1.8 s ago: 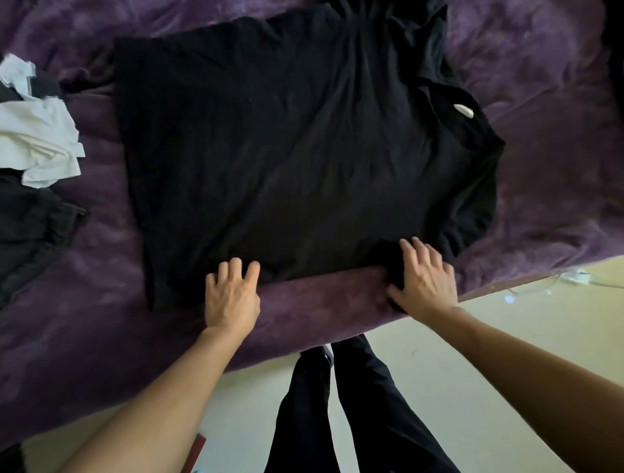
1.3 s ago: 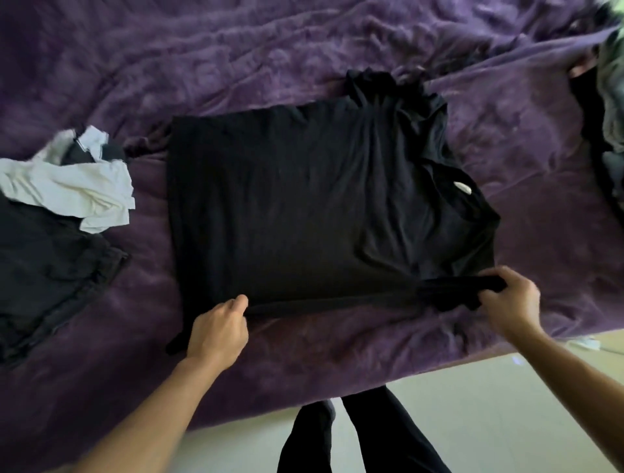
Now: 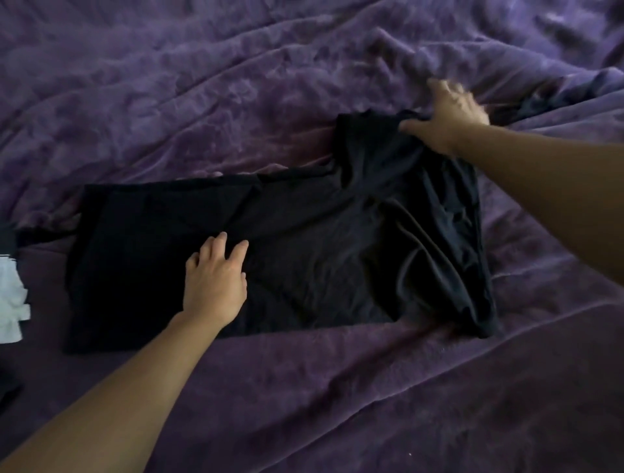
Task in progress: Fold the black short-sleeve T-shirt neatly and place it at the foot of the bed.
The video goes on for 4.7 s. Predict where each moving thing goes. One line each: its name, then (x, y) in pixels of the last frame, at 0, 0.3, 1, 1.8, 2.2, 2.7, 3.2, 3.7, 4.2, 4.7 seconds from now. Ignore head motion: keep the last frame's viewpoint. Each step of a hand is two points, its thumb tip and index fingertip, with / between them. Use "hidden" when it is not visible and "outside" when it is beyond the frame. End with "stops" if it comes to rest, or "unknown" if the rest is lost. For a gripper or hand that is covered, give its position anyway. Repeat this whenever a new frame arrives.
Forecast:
black short-sleeve T-shirt: (288, 249) (290, 252) (278, 260) (259, 265) (191, 267) (192, 264) (80, 309) (117, 279) (122, 352) outside
left hand: (244, 269)/(242, 236) (245, 271)/(243, 235) (362, 262)/(375, 232) (298, 327)/(299, 292) (204, 340)/(204, 312) (248, 340)/(257, 303) (62, 396)/(65, 372) (86, 267)/(67, 237) (112, 326)/(111, 290) outside
right hand: (402, 125)/(434, 82) (373, 145)/(391, 131) (426, 242)/(420, 211) (404, 216)/(419, 204) (291, 222)/(296, 211) (317, 240)/(323, 234) (42, 266)/(67, 263) (183, 252)/(215, 220) (202, 319)/(212, 289) outside

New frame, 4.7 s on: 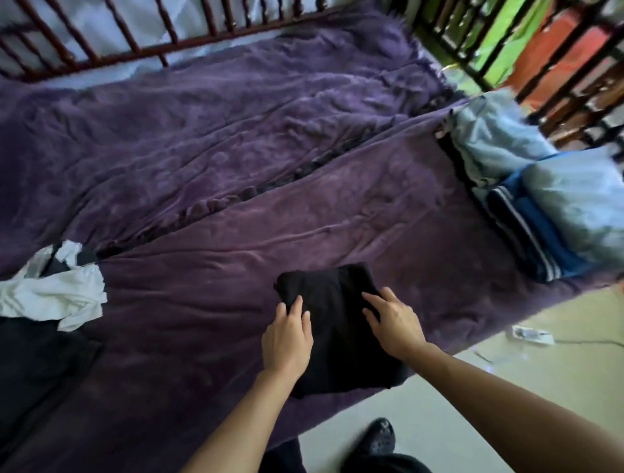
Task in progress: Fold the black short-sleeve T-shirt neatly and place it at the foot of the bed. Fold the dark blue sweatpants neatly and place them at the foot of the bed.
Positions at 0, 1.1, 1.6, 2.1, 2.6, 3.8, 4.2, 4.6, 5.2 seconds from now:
black short-sleeve T-shirt: (339, 330) (560, 134) (499, 131) (506, 134) stops
left hand: (307, 308)/(299, 292) (559, 120)/(534, 102) (506, 154)/(485, 136) (460, 171)/(449, 172) (315, 353)/(305, 353) outside outside outside outside
right hand: (364, 308)/(362, 291) (601, 108)/(595, 95) (527, 131)/(523, 112) (485, 141)/(476, 141) (349, 253)/(340, 245) outside outside outside outside

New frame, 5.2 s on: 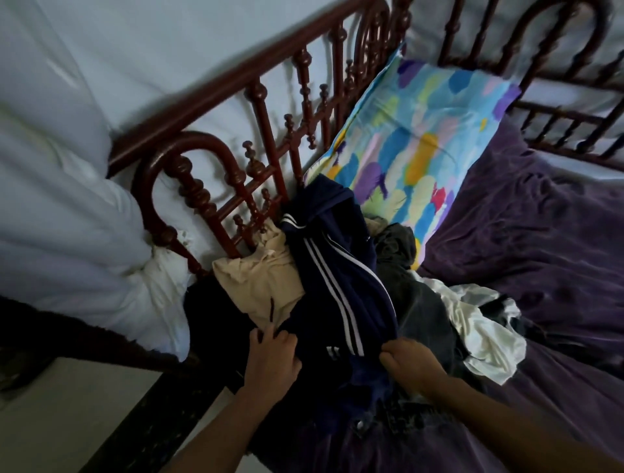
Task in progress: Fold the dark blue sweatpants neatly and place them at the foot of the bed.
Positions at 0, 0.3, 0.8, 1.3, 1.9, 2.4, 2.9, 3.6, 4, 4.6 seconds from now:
dark blue sweatpants with white stripes: (336, 293) (368, 327) (394, 328) (368, 345) (474, 169) outside hidden hidden outside outside
left hand: (298, 370)/(293, 360) (303, 308)/(293, 313) (385, 106)/(417, 72) (341, 136)/(405, 50) outside unknown
right hand: (380, 351)/(392, 366) (453, 266)/(430, 272) (450, 333)/(444, 288) (397, 259)/(402, 218) unknown

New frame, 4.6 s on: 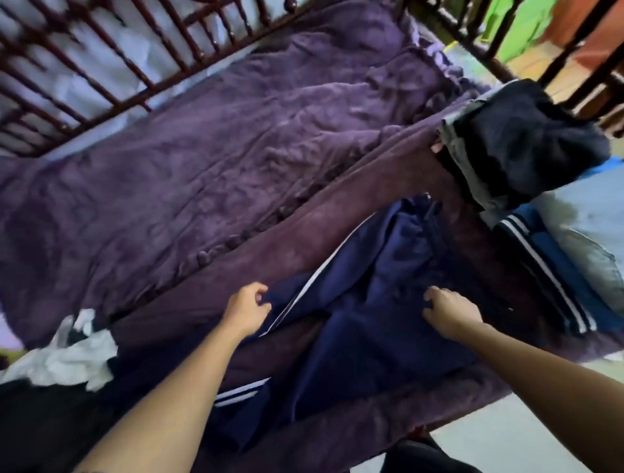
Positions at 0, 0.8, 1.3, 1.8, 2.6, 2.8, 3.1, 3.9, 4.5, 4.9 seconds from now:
dark blue sweatpants with white stripes: (341, 332) (286, 361) (277, 333) (286, 330) (295, 328) (286, 326) (295, 326) (267, 341) (289, 325) (289, 325)
left hand: (268, 309)/(266, 294) (147, 373)/(148, 368) (104, 324)/(105, 328) (112, 330)/(115, 331) (119, 373)/(124, 369) (114, 395)/(118, 381) (160, 420)/(148, 389) outside (186, 441)/(189, 426) (320, 417)/(323, 386)
right hand: (427, 308)/(427, 296) (274, 329)/(276, 321) (252, 260)/(262, 255) (247, 276)/(247, 254) (264, 304)/(249, 284) (257, 337)/(249, 324) (252, 429)/(248, 408) (202, 364)/(205, 356) (316, 411)/(314, 387) (446, 366)/(430, 330)

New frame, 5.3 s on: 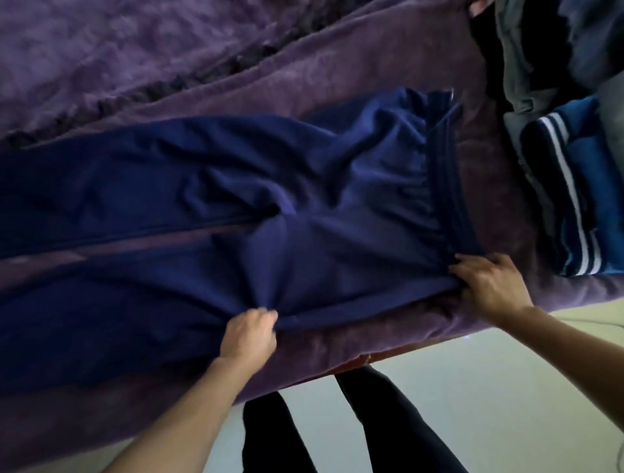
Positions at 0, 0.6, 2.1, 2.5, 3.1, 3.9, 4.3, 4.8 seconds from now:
dark blue sweatpants with white stripes: (244, 239) (260, 208) (180, 204) (202, 195) (213, 182) (248, 194) (258, 185) (229, 200)
left hand: (265, 326)/(269, 323) (173, 185)/(172, 178) outside outside outside (287, 204)/(287, 191) (269, 197)/(268, 188) (192, 223)/(188, 207)
right hand: (466, 284)/(457, 274) (440, 120)/(440, 107) (134, 160)/(144, 155) (83, 159)/(95, 147) (138, 208)/(147, 185) (419, 149)/(461, 125) (389, 102)/(399, 98) (228, 199)/(247, 172)

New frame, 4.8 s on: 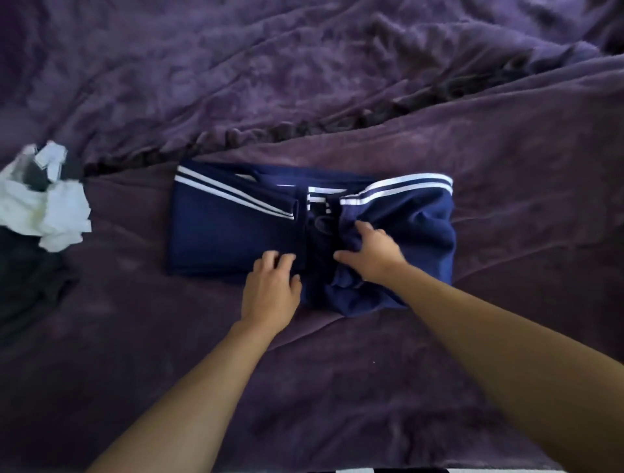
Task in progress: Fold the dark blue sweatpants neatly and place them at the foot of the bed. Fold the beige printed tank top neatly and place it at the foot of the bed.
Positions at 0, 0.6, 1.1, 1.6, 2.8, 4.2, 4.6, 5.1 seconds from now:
dark blue sweatpants with white stripes: (312, 234) (299, 230) (213, 228) (233, 222) outside outside outside hidden
left hand: (296, 274)/(293, 255) (321, 267)/(326, 246) (122, 268)/(130, 261) (215, 215)/(208, 186) outside/(600, 365) outside outside unknown
right hand: (335, 255)/(355, 227) (386, 224)/(394, 220) (165, 230)/(176, 203) (260, 220)/(271, 189) outside outside outside unknown

